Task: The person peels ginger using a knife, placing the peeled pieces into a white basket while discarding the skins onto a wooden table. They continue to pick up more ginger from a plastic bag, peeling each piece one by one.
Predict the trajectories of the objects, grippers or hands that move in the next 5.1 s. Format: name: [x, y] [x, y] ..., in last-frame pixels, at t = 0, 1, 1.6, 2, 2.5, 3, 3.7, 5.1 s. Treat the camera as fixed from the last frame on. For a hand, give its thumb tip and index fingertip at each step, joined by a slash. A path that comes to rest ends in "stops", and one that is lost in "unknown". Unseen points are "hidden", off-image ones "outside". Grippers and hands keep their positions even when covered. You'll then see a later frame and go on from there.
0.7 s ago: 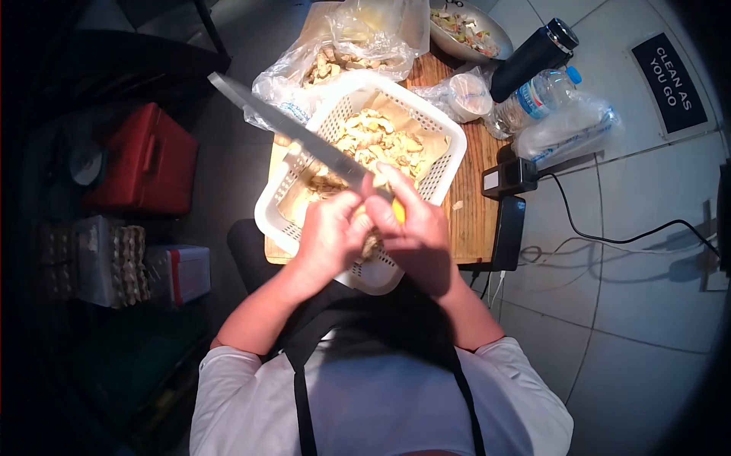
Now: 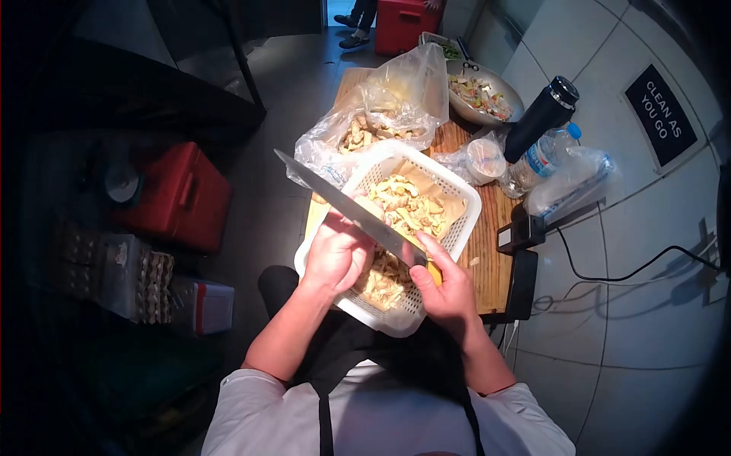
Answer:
large knife with yellow handle: [363, 218] [352, 219] [353, 220] [360, 198] [352, 213] [354, 222] [347, 217] [355, 226]
left hand: [367, 220]/[363, 188] [372, 224]/[371, 208] [373, 227]/[378, 214] [404, 271]/[410, 264] [366, 217]/[351, 187] [368, 218]/[354, 188] [376, 226]/[363, 193] [373, 229]/[370, 202]
right hand: [411, 271]/[422, 234] [400, 268]/[412, 233] [401, 270]/[411, 235] [407, 256]/[413, 226] [402, 264]/[409, 232] [403, 271]/[414, 235] [390, 265]/[408, 224] [400, 270]/[421, 229]

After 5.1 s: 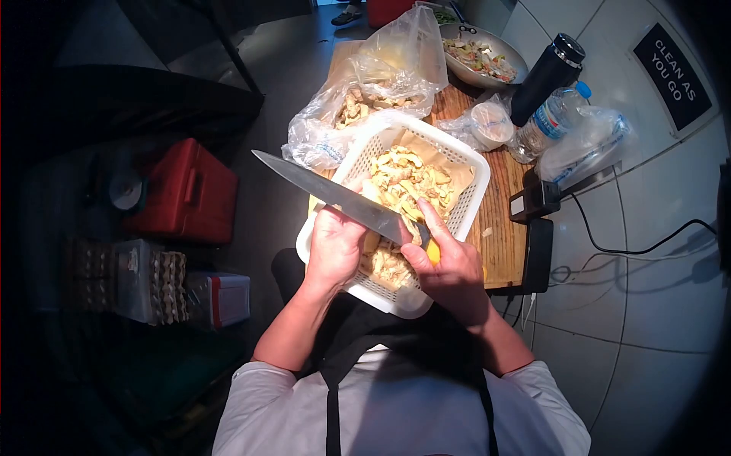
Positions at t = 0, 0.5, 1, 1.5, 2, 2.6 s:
large knife with yellow handle: [352, 205] [359, 176] [355, 194] [358, 179] [349, 208] [351, 206]
piece of ginger: [362, 193] [394, 229] [381, 233] [384, 205] [358, 190] [369, 192]
left hand: [372, 206]/[367, 177] [390, 227]/[395, 205] [386, 215]/[388, 192] [368, 202]/[370, 181] [357, 193]/[357, 171] [366, 205]/[369, 181]
right hand: [404, 249]/[425, 202] [411, 227]/[429, 183] [404, 243]/[432, 191] [415, 233]/[436, 189] [407, 251]/[429, 202] [408, 251]/[429, 202]

